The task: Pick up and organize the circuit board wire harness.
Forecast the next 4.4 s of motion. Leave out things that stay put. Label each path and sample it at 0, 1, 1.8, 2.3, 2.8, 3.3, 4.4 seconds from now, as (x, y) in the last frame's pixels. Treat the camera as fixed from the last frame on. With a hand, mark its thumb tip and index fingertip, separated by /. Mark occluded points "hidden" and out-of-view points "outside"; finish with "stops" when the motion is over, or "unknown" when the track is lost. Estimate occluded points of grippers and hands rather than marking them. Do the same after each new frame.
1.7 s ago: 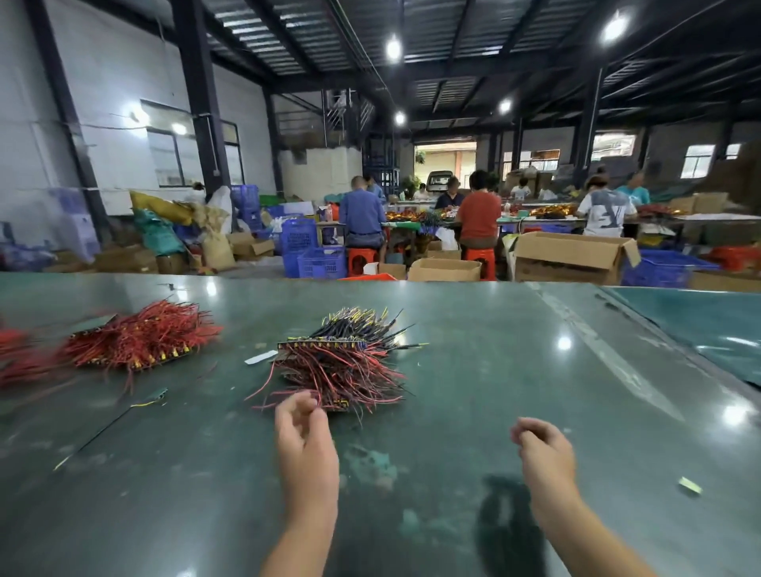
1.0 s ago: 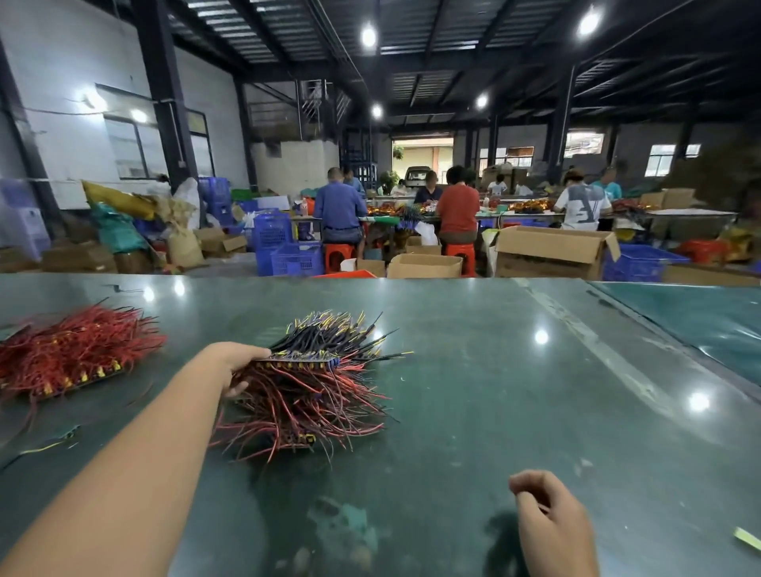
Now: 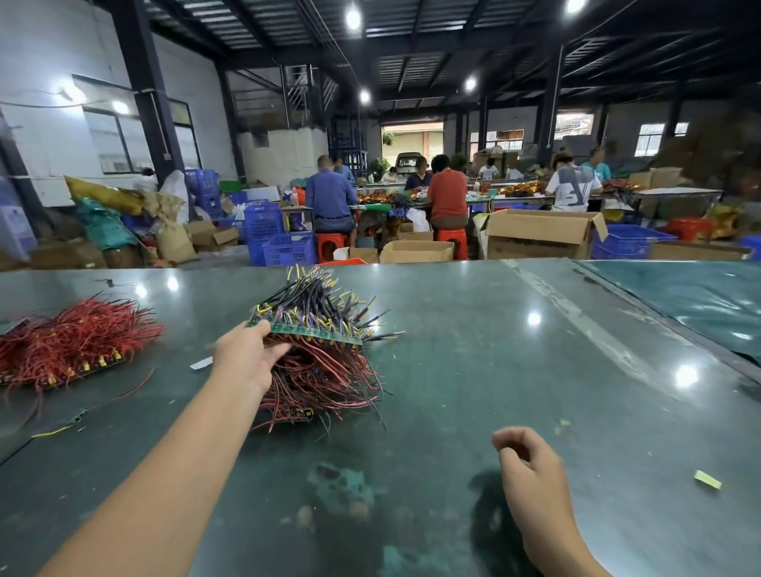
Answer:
large green circuit board panel with wires: (309, 324) (432, 409) (421, 447) (429, 447) (437, 447) (431, 445) (289, 288)
left hand: (270, 327)/(266, 318) (375, 422)/(382, 406) (358, 410)/(377, 423) (369, 412)/(389, 423) (405, 425)/(409, 425) (425, 447)/(405, 444) (280, 280)/(280, 296)
right hand: (503, 456)/(489, 442) (466, 428)/(448, 410) (473, 411)/(439, 423) (488, 402)/(451, 414) (483, 404)/(454, 418) (452, 448)/(470, 422) (503, 440)/(515, 422)

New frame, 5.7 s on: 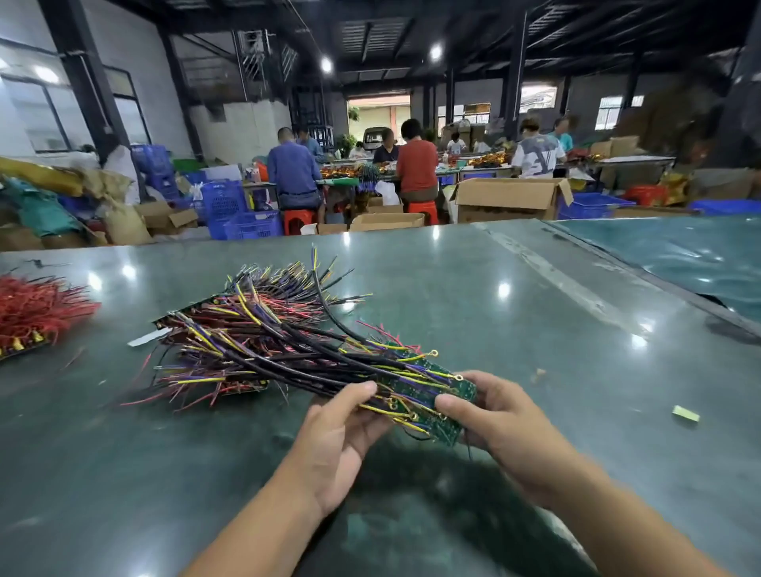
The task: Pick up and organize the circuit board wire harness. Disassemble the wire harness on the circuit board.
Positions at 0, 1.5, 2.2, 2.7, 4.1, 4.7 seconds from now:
narrow circuit board panel with black cables: (398, 387) (318, 325) (325, 338) stops
short black cable with yellow tips: hidden (483, 347) (401, 357) (410, 359) (447, 289) (461, 297)
small green circuit board piece with wires: hidden (546, 388) (433, 387) (430, 413) (327, 351) (418, 397)
left hand: (381, 391)/(394, 374) (334, 325)/(329, 314) (412, 406)/(422, 394) (406, 420)/(419, 405) (309, 363)/(308, 351) (393, 408)/(399, 383)
right hand: (432, 402)/(430, 392) (541, 367)/(543, 370) (436, 390)/(426, 369) (444, 386)/(456, 384) (418, 310)/(409, 326) (413, 412)/(416, 395)

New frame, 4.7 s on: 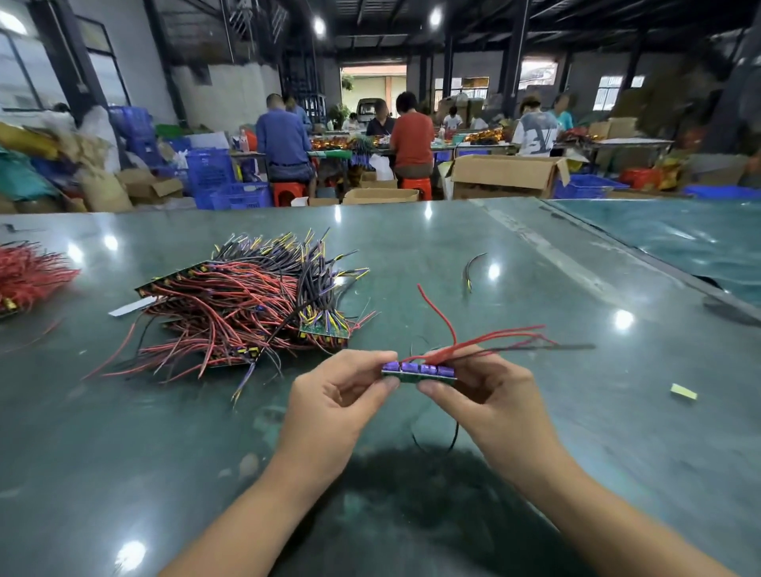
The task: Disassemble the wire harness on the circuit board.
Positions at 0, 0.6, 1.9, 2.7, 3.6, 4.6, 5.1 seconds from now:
small circuit module with red and black wires: hidden hidden (401, 370) (414, 397) (371, 412) (365, 423) (356, 423)
small green circuit board piece with wires: (419, 372) (418, 367) hidden hidden (462, 366) stops
left hand: (393, 383)/(401, 357) (396, 366)/(400, 349) (404, 387)/(410, 349) (409, 404)/(424, 390) (372, 420)/(385, 418) (369, 431)/(387, 426) (354, 431)/(372, 431)
right hand: (415, 388)/(419, 370) (410, 373)/(413, 373) (398, 382)/(403, 368) (434, 359)/(437, 362) (485, 355)/(483, 361) (412, 422)/(419, 440) (414, 423)/(416, 440)

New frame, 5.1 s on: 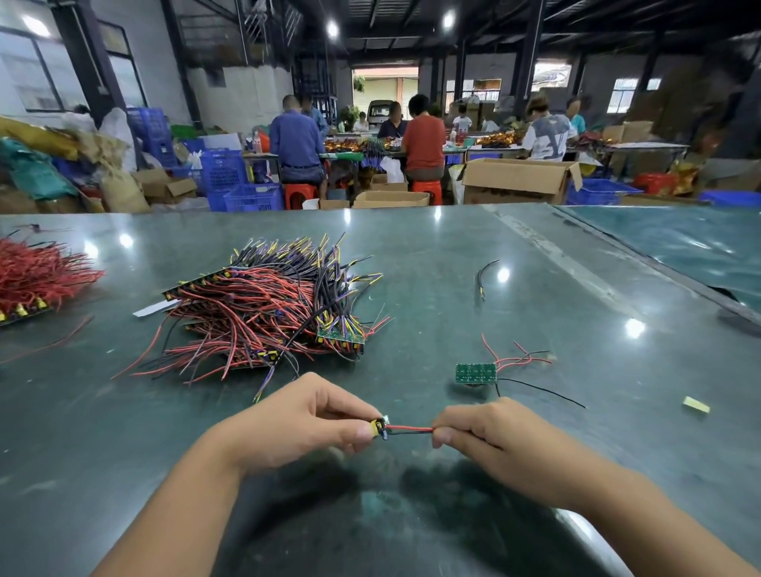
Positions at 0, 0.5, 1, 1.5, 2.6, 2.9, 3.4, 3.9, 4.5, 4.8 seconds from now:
small circuit module with red and black wires: (380, 427) (431, 405) (581, 370) (698, 342) stops
small circuit module with red and black wires: hidden hidden hidden hidden hidden (398, 383) (404, 375) (420, 395) (412, 388) (411, 390)
small green circuit board piece with wires: (476, 374) (476, 374) (476, 374) (451, 390) (420, 395) (431, 386) hidden hidden hidden (448, 385)
left hand: (373, 434)/(391, 434) (390, 408)/(396, 366) (359, 386)/(373, 361) (396, 403)/(410, 376) (413, 396)/(419, 384) (398, 383)/(401, 374) (398, 382)/(401, 371) (415, 392)/(417, 386) (419, 400)/(420, 381) (426, 400)/(419, 391)
right hand: (432, 429)/(432, 444) (452, 393)/(446, 393) (633, 331)/(642, 330) (462, 391)/(462, 386) (420, 394)/(418, 396) (420, 386)/(420, 385) (418, 373)/(409, 369) (422, 384)/(421, 390) (435, 369)/(436, 369) (446, 363)/(446, 362)

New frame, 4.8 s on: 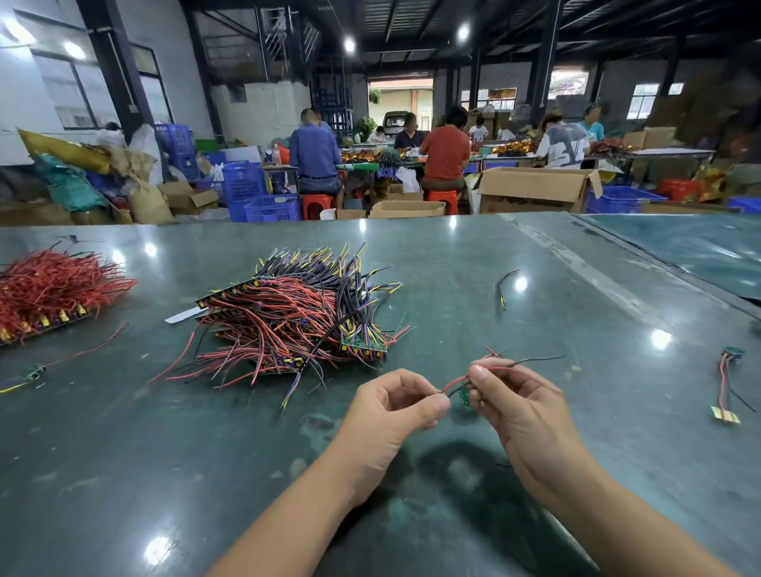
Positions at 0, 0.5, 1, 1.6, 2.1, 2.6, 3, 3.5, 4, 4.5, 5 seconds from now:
small circuit module with red and black wires: (438, 397) (440, 413) (432, 422) (449, 421) (449, 406) (598, 382) (719, 363) stops
small green circuit board piece with wires: (467, 399) (467, 399) (467, 399) (467, 399) (467, 399) (467, 399) (473, 393) (439, 408) (445, 424) (453, 434) (462, 404)
left hand: (452, 408)/(444, 399) (447, 425)/(454, 406) (441, 431)/(451, 425) (453, 427)/(462, 421) (465, 425)/(461, 402) (416, 394)/(422, 372) (411, 391)/(423, 376) (425, 387)/(430, 390) (437, 383)/(423, 400) (446, 393)/(446, 407) (414, 357)/(418, 359)
right hand: (470, 372)/(471, 370) (519, 350)/(495, 366) (527, 349)/(503, 368) (531, 347)/(511, 364) (447, 398)/(436, 392) (659, 371)/(686, 366) (457, 403)/(468, 388) (449, 416)/(444, 405) (442, 421)/(449, 405) (441, 414)/(438, 411) (468, 393)/(463, 384)

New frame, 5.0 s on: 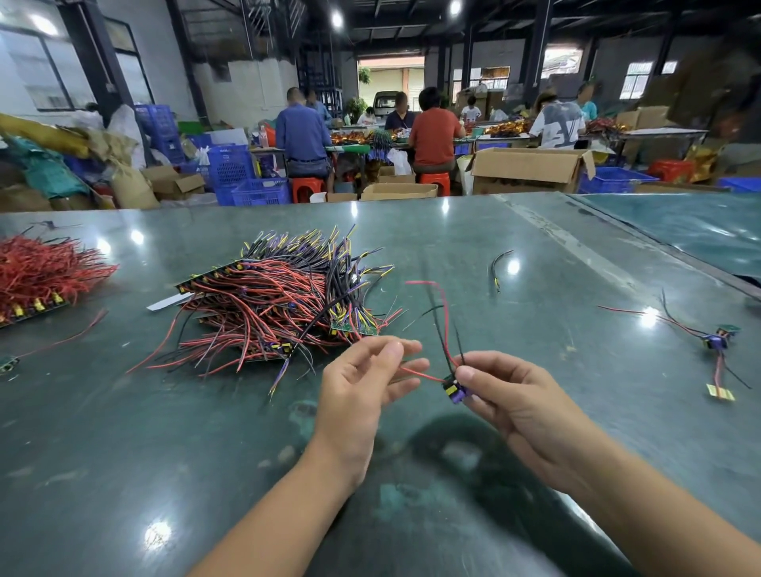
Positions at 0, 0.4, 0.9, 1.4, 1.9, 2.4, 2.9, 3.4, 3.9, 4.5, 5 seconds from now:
small circuit module with red and black wires: hidden hidden (444, 394) (427, 393) (469, 451) (451, 394) (566, 371) (673, 350) stops
small green circuit board piece with wires: (455, 388) (442, 373) (459, 387) (471, 397) (481, 405) (481, 405) (481, 405) (478, 405) (441, 406) (443, 403) (455, 421)
left hand: (405, 341)/(410, 343) (454, 392)/(450, 382) (443, 392)/(456, 387) (436, 382)/(441, 386) (474, 473)/(484, 448) (468, 423)/(463, 402) (435, 390)/(444, 376) (425, 379)/(436, 393) (420, 385)/(442, 383) (410, 357)/(432, 371) (309, 333)/(332, 333)
right hand: (462, 377)/(456, 367) (453, 388)/(445, 364) (468, 385)/(455, 378) (441, 389)/(469, 340) (489, 338)/(472, 378) (477, 363)/(448, 372) (645, 315)/(668, 352) (449, 396)/(469, 396) (419, 420)/(434, 407) (423, 410)/(440, 405) (447, 434)/(460, 423)

